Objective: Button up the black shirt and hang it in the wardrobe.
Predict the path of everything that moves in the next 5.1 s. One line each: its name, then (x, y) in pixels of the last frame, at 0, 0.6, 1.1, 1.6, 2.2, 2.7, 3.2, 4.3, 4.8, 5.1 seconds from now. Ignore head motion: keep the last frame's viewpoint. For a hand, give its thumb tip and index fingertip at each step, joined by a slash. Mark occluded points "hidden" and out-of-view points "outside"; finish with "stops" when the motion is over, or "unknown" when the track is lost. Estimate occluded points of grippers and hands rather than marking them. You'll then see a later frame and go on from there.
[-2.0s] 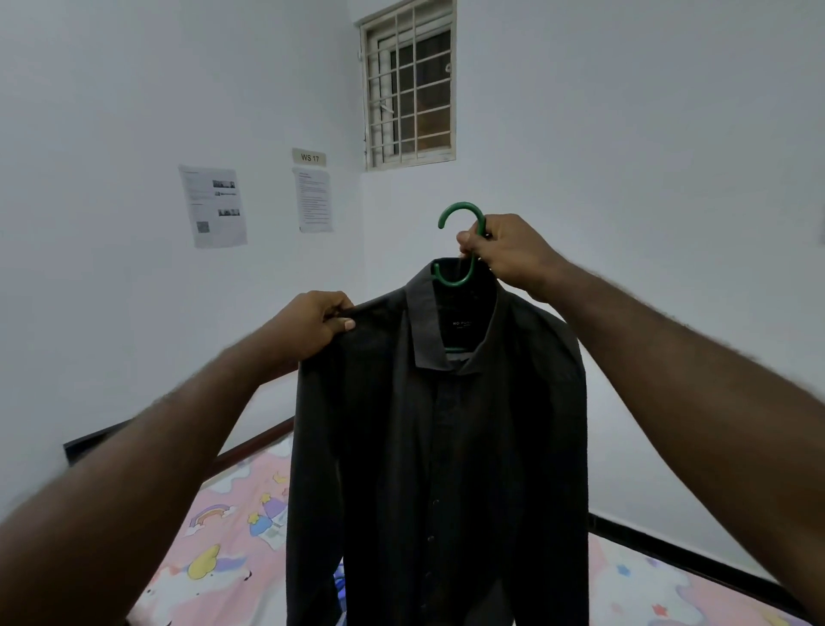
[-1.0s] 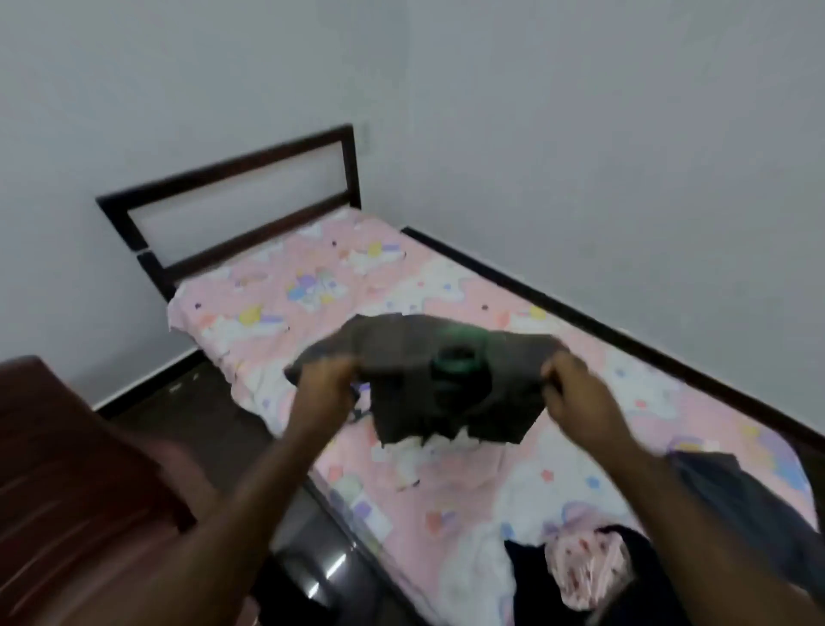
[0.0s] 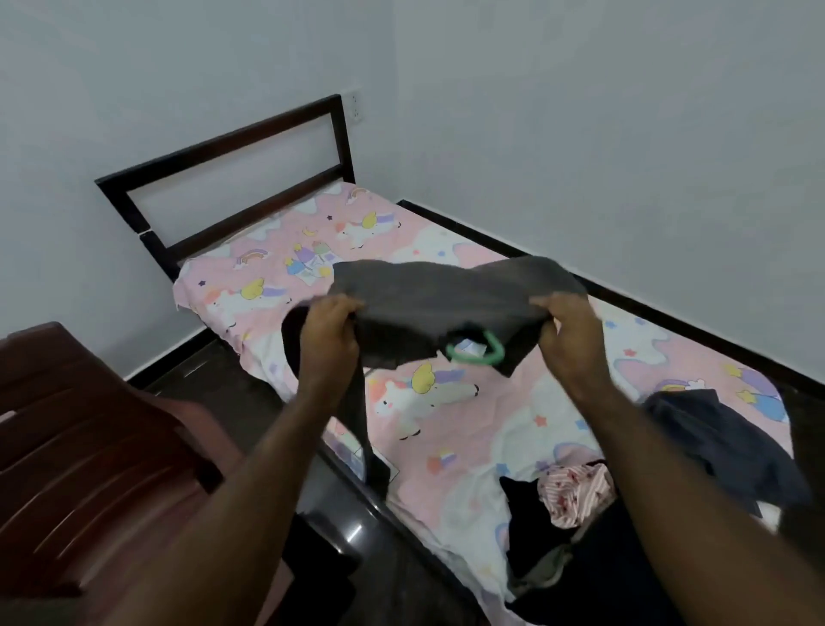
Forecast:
black button-up shirt: (438, 299) (413, 444) (373, 346) (330, 204) (262, 320) outside hidden hidden hidden hidden
green plastic hanger: (477, 355) (421, 488) (409, 43) hidden outside hidden hidden hidden hidden hidden
left hand: (339, 321)/(356, 309) (322, 497)/(336, 490) (209, 173)/(220, 172) outside outside unknown
right hand: (552, 326)/(534, 307) (503, 509)/(494, 511) (535, 166)/(549, 185) outside outside outside unknown

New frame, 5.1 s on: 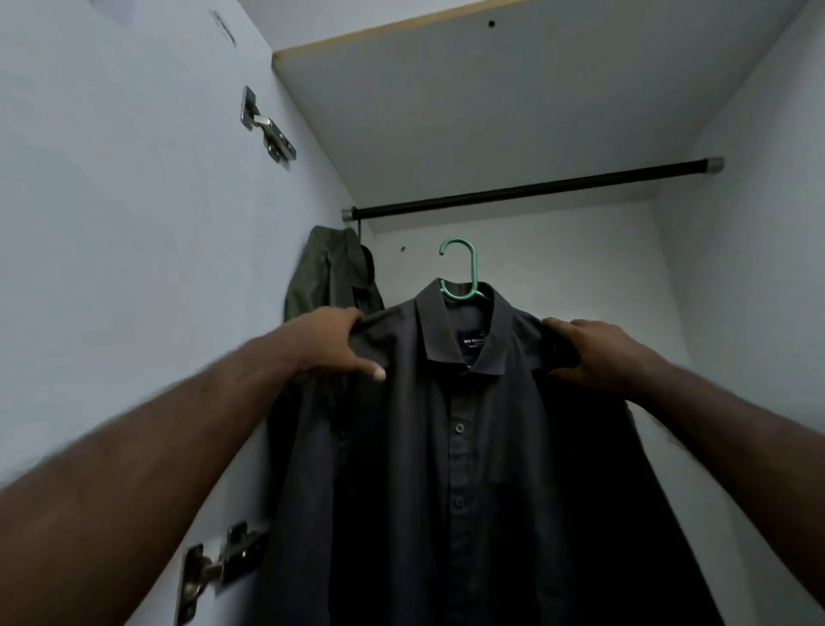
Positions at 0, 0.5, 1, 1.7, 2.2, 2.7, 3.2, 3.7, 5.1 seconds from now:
black button-up shirt: (458, 490) (427, 399) (406, 373) (355, 348) (332, 349) (335, 361) (355, 365) (372, 379) (400, 413)
green plastic hanger: (473, 284) (439, 254) (418, 259) (398, 241) (368, 230) stops
left hand: (384, 373)/(361, 330) (364, 309)/(356, 264) (366, 280)/(355, 260) (353, 222)/(349, 202) (327, 234)/(314, 210) (331, 238)/(321, 210) (336, 240)/(327, 239) (345, 264)/(326, 264) (367, 355)/(361, 327)
right hand: (548, 372)/(541, 316) (494, 331)/(490, 293) (463, 331)/(455, 297) (413, 310)/(415, 285) (385, 305)/(385, 276) (380, 298)/(388, 277) (382, 275)/(377, 263) (357, 286)/(351, 272) (398, 302)/(400, 303)

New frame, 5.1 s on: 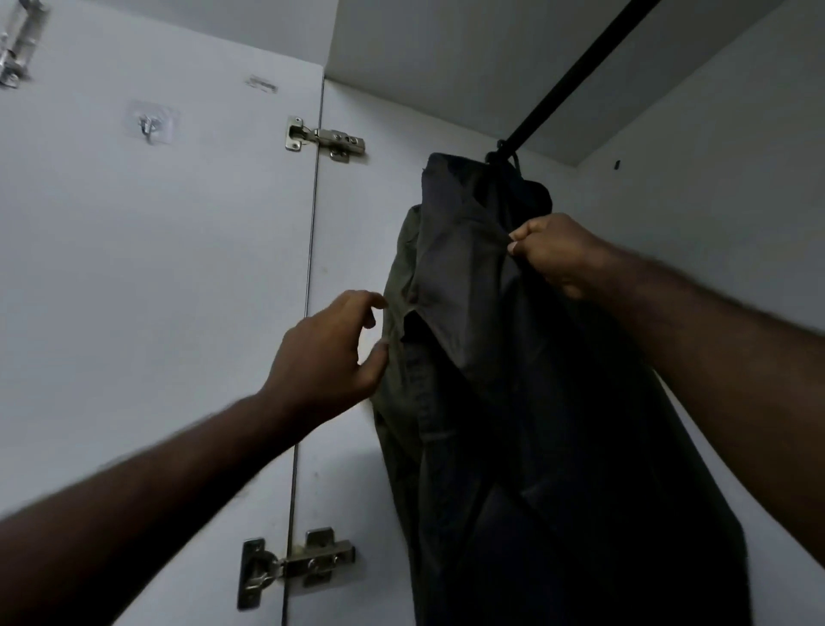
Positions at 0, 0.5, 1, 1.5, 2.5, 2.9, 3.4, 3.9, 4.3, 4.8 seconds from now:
black button-up shirt: (548, 419) (544, 417) (507, 434) (497, 441) (498, 425) (500, 424) (495, 389) (505, 349) (509, 356) (520, 370)
left hand: (391, 340)/(385, 305) (363, 299)/(382, 294) (348, 309)/(351, 304) (349, 305)/(344, 297) (429, 389)/(442, 330) (433, 391)/(442, 332) (488, 286)/(479, 259) (490, 251)/(484, 214) (491, 264)/(483, 231) (571, 301)/(582, 265)
right hand: (509, 251)/(501, 252) (497, 230)/(509, 252) (492, 325)/(501, 346) (488, 371)/(502, 384) (464, 464)/(500, 434) (502, 527)/(534, 497) (500, 380)/(516, 345) (476, 181)/(488, 173) (491, 185)/(491, 182) (612, 296)/(640, 311)

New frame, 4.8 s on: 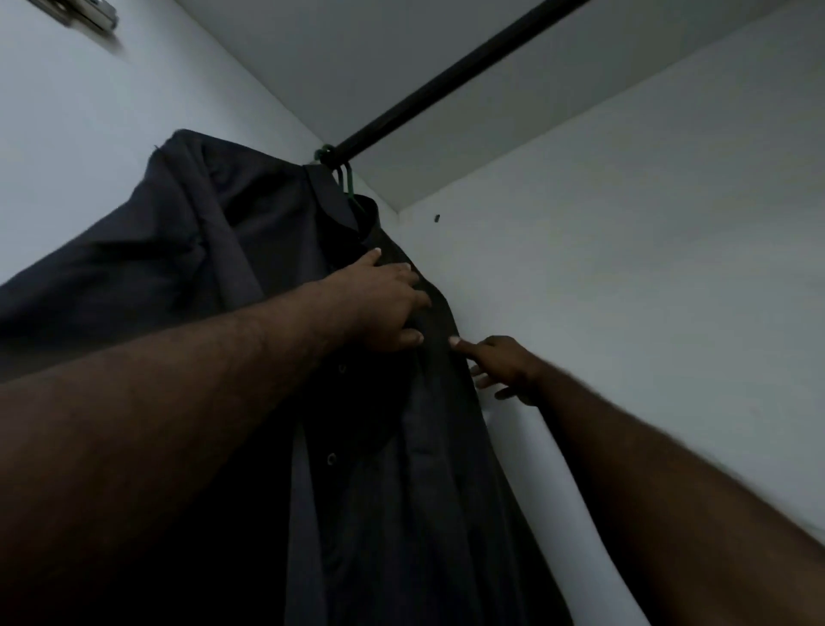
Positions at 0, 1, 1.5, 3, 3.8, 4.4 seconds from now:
black button-up shirt: (342, 432) (374, 444) (359, 487) (311, 541) (295, 553) (274, 541)
left hand: (422, 335)/(431, 295) (464, 401)/(430, 382) (571, 296)/(504, 337) outside outside outside
right hand: (450, 338)/(468, 358) (540, 294)/(558, 297) (478, 265)/(467, 275) (359, 400)/(401, 335) (315, 452)/(366, 409) outside/(308, 566)

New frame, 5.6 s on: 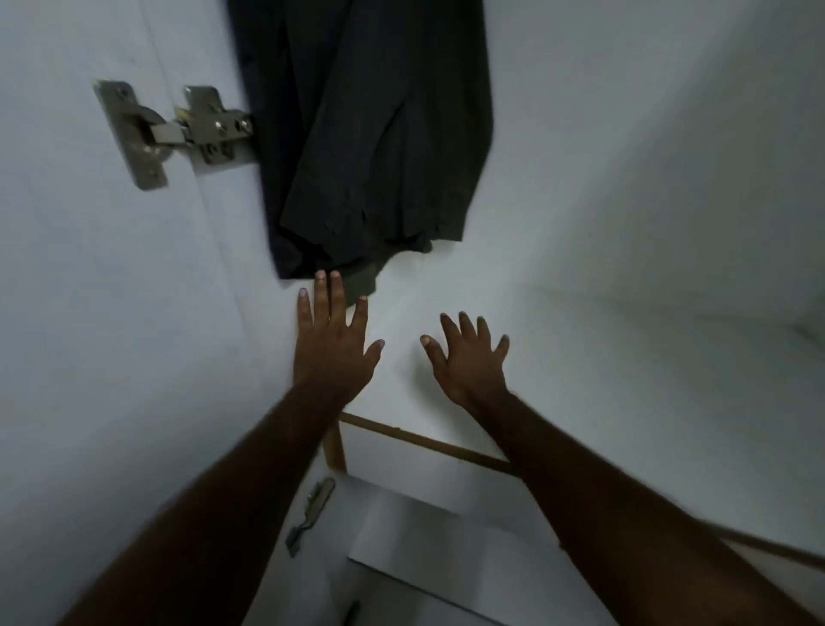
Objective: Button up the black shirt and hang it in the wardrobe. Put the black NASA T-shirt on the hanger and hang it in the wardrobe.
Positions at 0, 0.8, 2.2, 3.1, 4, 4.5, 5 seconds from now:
left hand: (381, 340)/(358, 295) outside unknown
right hand: (428, 336)/(445, 314) outside unknown

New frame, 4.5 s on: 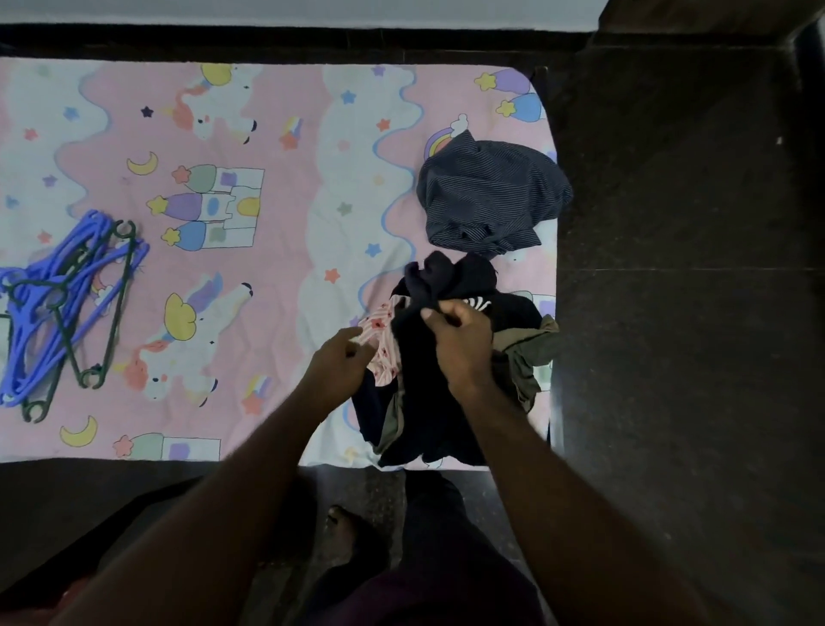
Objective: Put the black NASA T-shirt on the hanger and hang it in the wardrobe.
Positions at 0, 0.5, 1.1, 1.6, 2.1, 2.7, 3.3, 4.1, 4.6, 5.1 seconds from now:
black NASA T-shirt: (438, 348) (430, 342) (477, 348) (477, 348) (467, 359) (427, 338) (378, 396) outside hidden hidden
left hand: (375, 336)/(364, 327) (400, 298)/(405, 289) (295, 407)/(293, 402) (254, 465)/(257, 461) (325, 403)/(327, 398) (387, 289)/(409, 317) (329, 407)/(355, 404) unknown
right hand: (426, 312)/(426, 314) (399, 352)/(425, 317) (368, 377)/(369, 366) (369, 417)/(373, 400) (428, 332)/(457, 313) (397, 341)/(390, 354) (333, 313)/(320, 309) unknown

